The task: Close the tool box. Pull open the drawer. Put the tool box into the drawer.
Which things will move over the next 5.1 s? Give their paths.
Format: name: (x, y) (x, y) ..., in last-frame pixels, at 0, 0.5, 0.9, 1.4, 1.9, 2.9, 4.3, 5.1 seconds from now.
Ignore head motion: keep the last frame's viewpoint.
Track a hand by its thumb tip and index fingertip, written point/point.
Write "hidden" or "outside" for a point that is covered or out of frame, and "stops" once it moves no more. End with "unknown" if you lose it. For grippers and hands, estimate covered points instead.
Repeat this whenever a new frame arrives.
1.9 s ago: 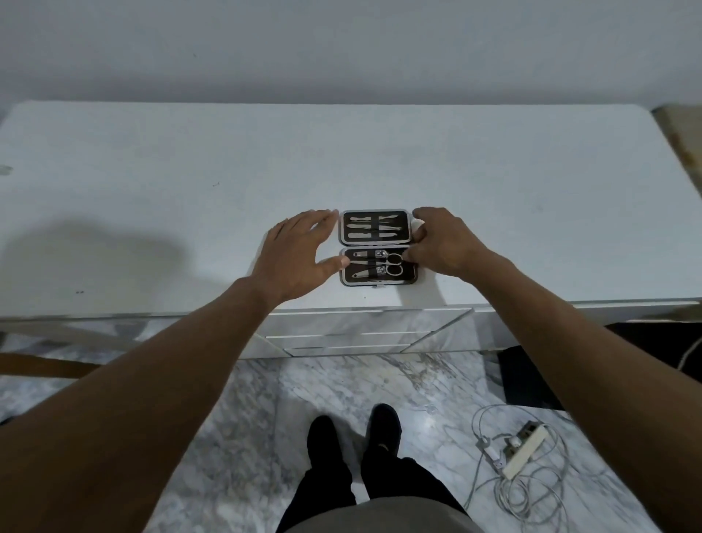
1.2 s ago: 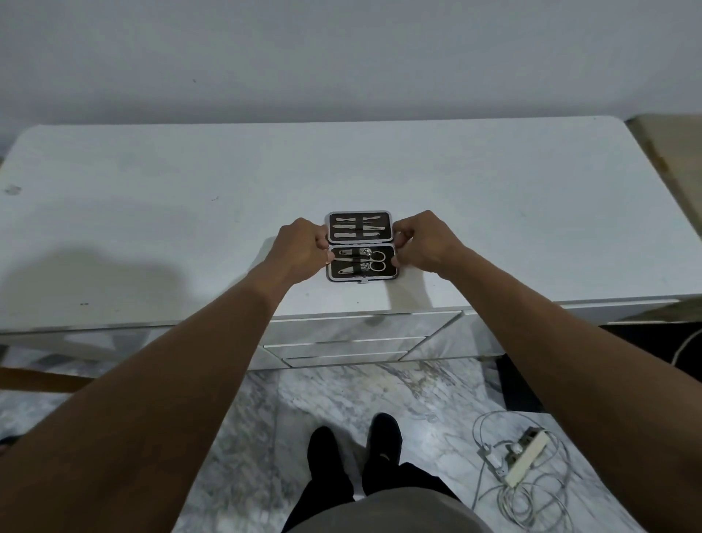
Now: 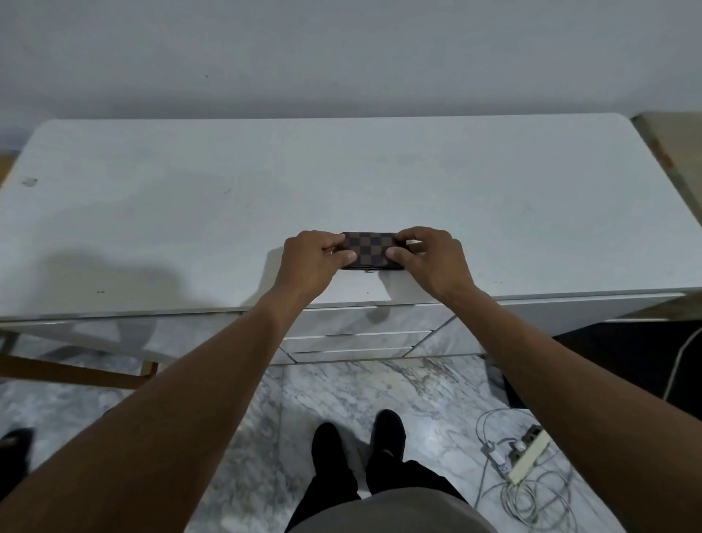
white drawer: (362, 320) (362, 320) (362, 320) (362, 320) (362, 320) (357, 345) (358, 391) (356, 394)
left hand: (352, 253)/(341, 237) (347, 244)/(339, 240) (348, 246)/(339, 238) (347, 256)/(340, 226) (334, 359)/(327, 334) (349, 414)/(324, 353) (338, 530)/(325, 454) (325, 281)/(312, 243)
right hand: (391, 250)/(396, 240) (391, 246)/(394, 242) (392, 246)/(392, 246) (389, 256)/(397, 231) (379, 345)/(391, 311) (392, 407)/(402, 349) (410, 520)/(417, 446) (378, 278)/(375, 250)

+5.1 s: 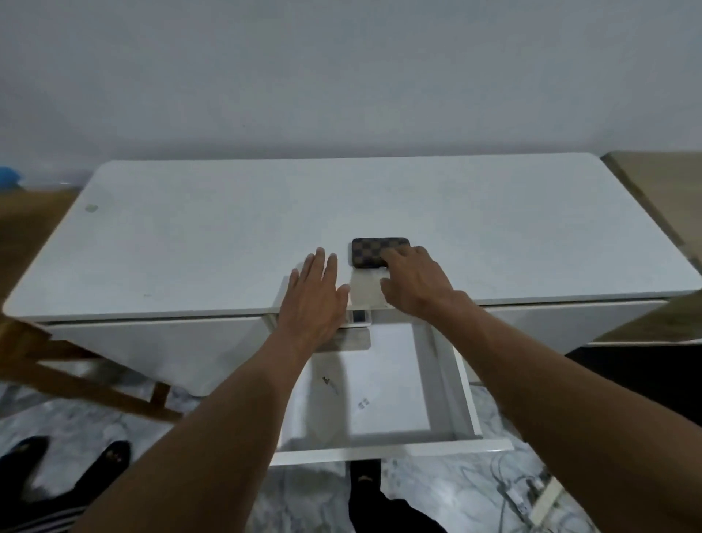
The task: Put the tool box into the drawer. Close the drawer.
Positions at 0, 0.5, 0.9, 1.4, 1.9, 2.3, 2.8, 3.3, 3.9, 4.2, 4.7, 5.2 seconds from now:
brown checkered manicure tool case: (378, 252) (372, 256) (379, 287) (377, 367) (363, 378) (361, 379) (360, 379) (368, 382) stops
white drawer: (373, 396) (373, 396) (373, 396) (373, 396) (373, 396) (373, 396) (373, 396) (373, 396) (373, 396) (373, 407) (371, 390) (368, 346)
left hand: (343, 283)/(331, 252) (344, 282)/(325, 264) (345, 283)/(325, 258) (345, 285)/(326, 258) (343, 284)/(326, 257) (343, 284)/(327, 257) (344, 284)/(327, 257) (343, 317)/(329, 284) (345, 478)/(331, 427) (352, 520)/(331, 458) (345, 495)/(329, 435) (340, 412)/(329, 356)
right hand: (389, 279)/(385, 257) (372, 270)/(380, 239) (376, 306)/(388, 280) (378, 384)/(385, 354) (369, 395)/(368, 361) (367, 394)/(367, 367) (364, 396)/(364, 365) (377, 377)/(385, 348) (392, 465)/(399, 420) (411, 525)/(416, 453) (415, 499)/(413, 428) (400, 407)/(402, 351)

